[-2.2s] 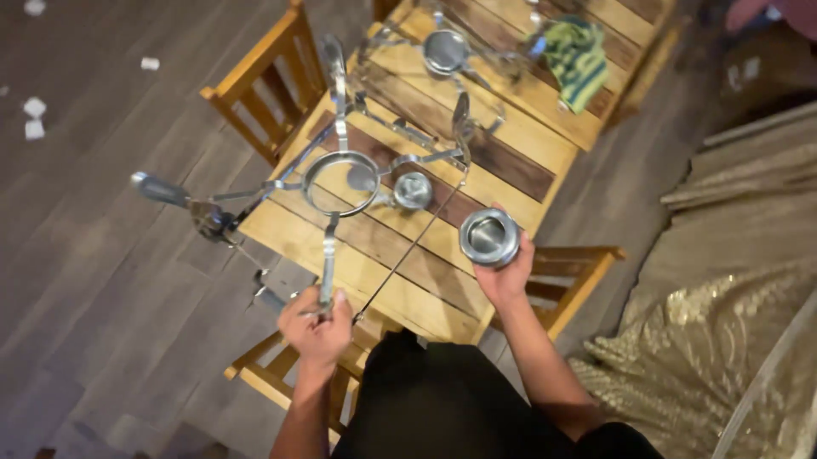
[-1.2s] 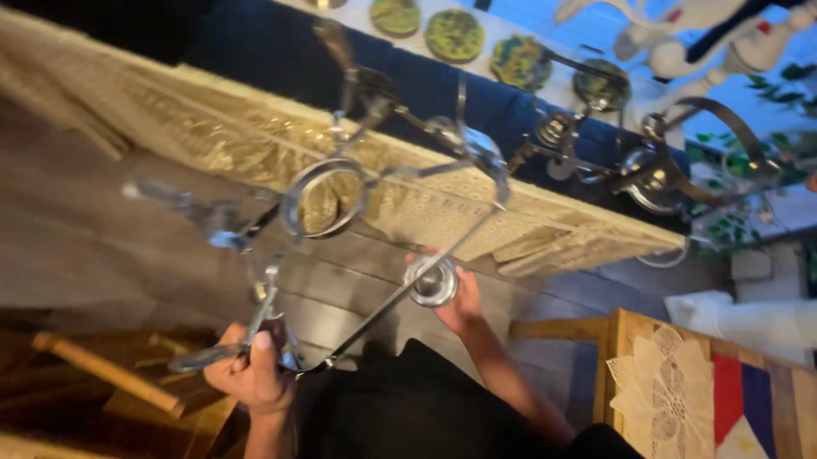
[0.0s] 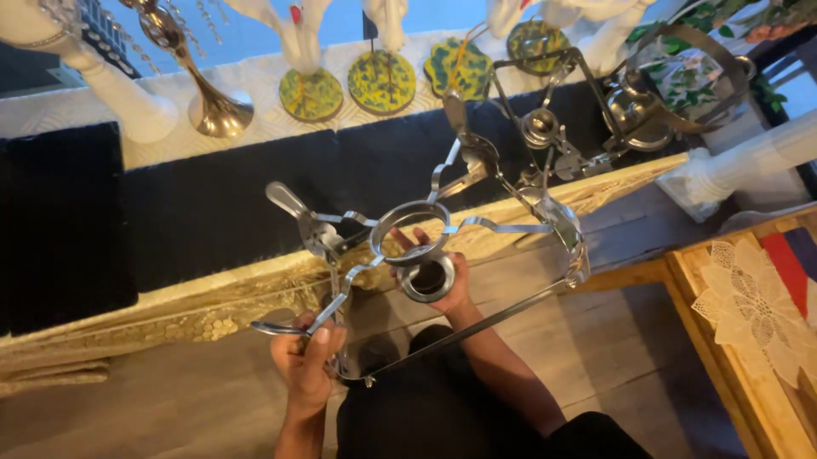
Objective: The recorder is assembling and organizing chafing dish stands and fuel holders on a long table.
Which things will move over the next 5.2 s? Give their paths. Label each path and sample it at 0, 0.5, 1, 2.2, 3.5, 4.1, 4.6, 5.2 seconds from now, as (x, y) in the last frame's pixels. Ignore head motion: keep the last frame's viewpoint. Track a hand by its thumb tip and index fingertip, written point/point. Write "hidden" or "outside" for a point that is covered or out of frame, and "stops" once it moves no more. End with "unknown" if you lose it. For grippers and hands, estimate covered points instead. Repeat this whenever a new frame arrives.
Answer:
square metal chafing dish stand: (410, 237) (384, 185) (366, 150) (377, 167) (387, 168) (376, 136) (388, 150) (385, 137)
open steel fuel holder cup: (426, 275) (423, 211) (386, 183) (417, 202) (425, 191) (426, 196) (433, 202) (423, 219)
left hand: (326, 330)/(328, 341) (304, 257)/(300, 271) (302, 205)/(295, 227) (291, 180)/(292, 198) (298, 176)/(301, 171) (345, 173)/(340, 155) (337, 175)/(336, 180) (341, 154)/(340, 170)
right hand: (455, 252)/(414, 230) (451, 184)/(411, 174) (407, 165)/(382, 157) (435, 185)/(420, 177) (440, 176)/(432, 168) (441, 181)/(434, 175) (450, 188)/(442, 178) (443, 204)/(431, 195)

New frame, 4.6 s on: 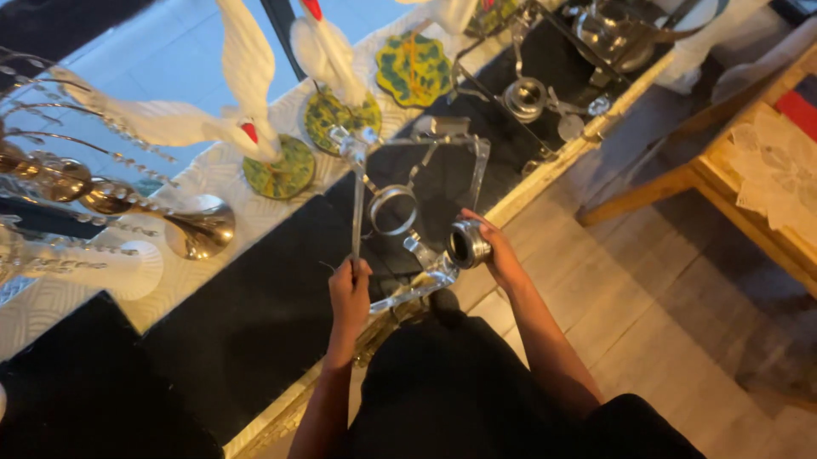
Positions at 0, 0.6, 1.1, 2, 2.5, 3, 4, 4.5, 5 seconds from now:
square metal chafing dish stand: (402, 214) (392, 200) (399, 194) (410, 205) (424, 191) (442, 167) (447, 158) stops
open steel fuel holder cup: (468, 244) (464, 261) (493, 256) (514, 252) (530, 228) (551, 183) (545, 143) (475, 149) (453, 159)
left hand: (365, 265)/(365, 269) (357, 240)/(363, 255) (370, 233)/(376, 245) (382, 234)/(385, 248) (389, 227)/(395, 242) (416, 202)/(425, 214) (420, 195)/(428, 207) (422, 196)/(434, 207) (424, 195)/(435, 206)
right hand: (482, 225)/(464, 212) (479, 241)/(458, 231) (516, 235)/(482, 228) (546, 237)/(513, 223) (561, 214)/(527, 200) (571, 156)/(540, 155) (572, 122)/(531, 111) (485, 159)/(489, 133) (468, 175)/(459, 145)

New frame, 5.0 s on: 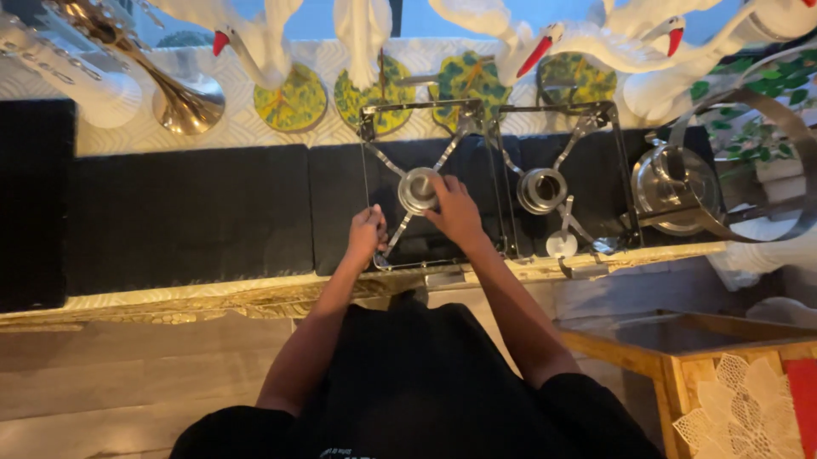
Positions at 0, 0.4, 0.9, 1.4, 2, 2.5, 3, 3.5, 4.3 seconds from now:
square metal chafing dish stand: (423, 187) (423, 187) (423, 187) (423, 187) (423, 187) (408, 186) (407, 194) (407, 194) hidden
left hand: (376, 205)/(380, 222) (389, 215)/(384, 221) (339, 231)/(331, 211) (299, 253)/(301, 240) (362, 231)/(354, 215) (354, 234)/(356, 228) (357, 244)/(332, 233) (277, 372)/(245, 372) outside
right hand: (423, 215)/(431, 182) (425, 232)/(434, 183) (409, 234)/(414, 201) (349, 266)/(346, 241) (426, 261)/(423, 239) (448, 259)/(444, 253) (440, 266)/(429, 236) (326, 334)/(304, 330) outside

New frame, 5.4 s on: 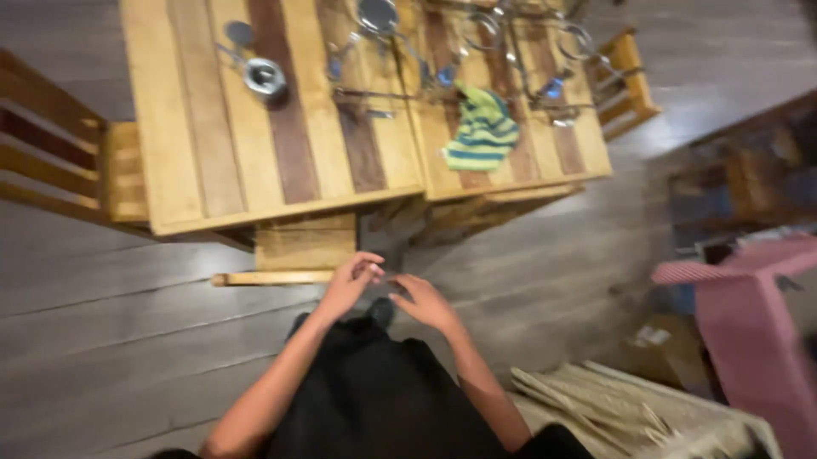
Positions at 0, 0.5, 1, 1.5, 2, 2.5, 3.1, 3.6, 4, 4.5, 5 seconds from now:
steel fuel holder with handled lid: (377, 15) (377, 15) (377, 15) (380, 17) outside (284, 127) (290, 119) stops
square metal chafing dish stand: (378, 38) (378, 38) (378, 38) (378, 38) (378, 38) (378, 38) (378, 38) (378, 38) (368, 37) (372, 14) (303, 95)
left hand: (375, 269)/(382, 263) (310, 230)/(314, 224) (393, 134)/(395, 128) (371, 125)/(372, 122) (350, 151)/(350, 147) (351, 163)/(333, 154) (369, 157)/(355, 150) (389, 143)/(380, 136) (377, 159)/(369, 155) (378, 159)/(368, 154) (274, 224)/(258, 226)
right hand: (392, 301)/(391, 284) (378, 205)/(369, 199) (385, 54)/(380, 66) (385, 52)/(383, 60) (386, 52)/(385, 61) (335, 144)/(337, 155) (372, 130)/(366, 127) (382, 115)/(378, 95) (374, 109)/(379, 100) (384, 100)/(391, 87) (405, 55)/(406, 86)

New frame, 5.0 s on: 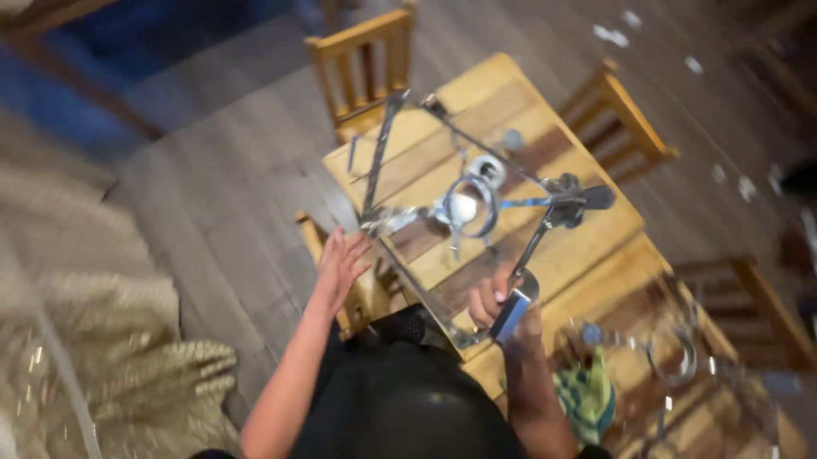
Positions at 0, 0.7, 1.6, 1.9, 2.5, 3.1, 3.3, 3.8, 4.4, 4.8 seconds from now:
square metal chafing dish stand: (467, 210) (221, 265) outside outside outside outside outside outside outside outside
left hand: (339, 239)/(339, 227) (179, 330)/(184, 327) outside outside outside outside outside outside outside outside
right hand: (519, 285)/(500, 299) (358, 285)/(341, 290) outside outside outside outside outside outside outside outside

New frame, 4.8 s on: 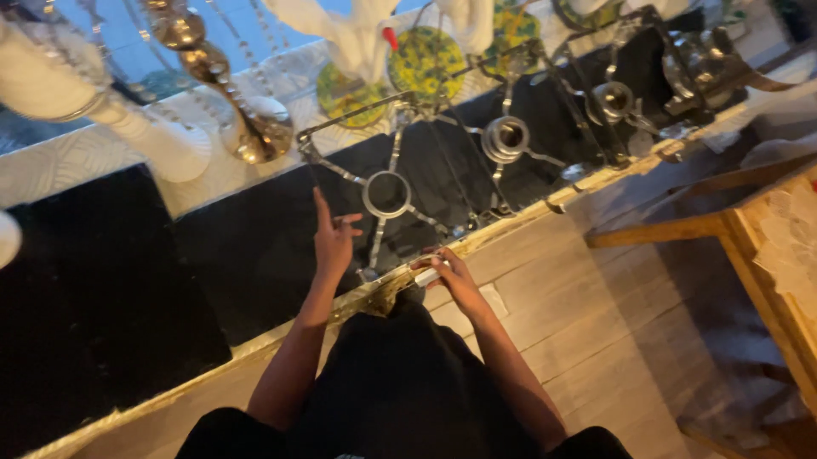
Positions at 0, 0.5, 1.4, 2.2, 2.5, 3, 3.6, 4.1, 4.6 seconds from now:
left hand: (344, 219)/(312, 191) (319, 236)/(276, 219) (353, 392)/(318, 406) outside outside outside outside outside outside
right hand: (434, 260)/(424, 253) (402, 296)/(380, 269) (378, 354)/(368, 340) outside outside outside outside outside outside

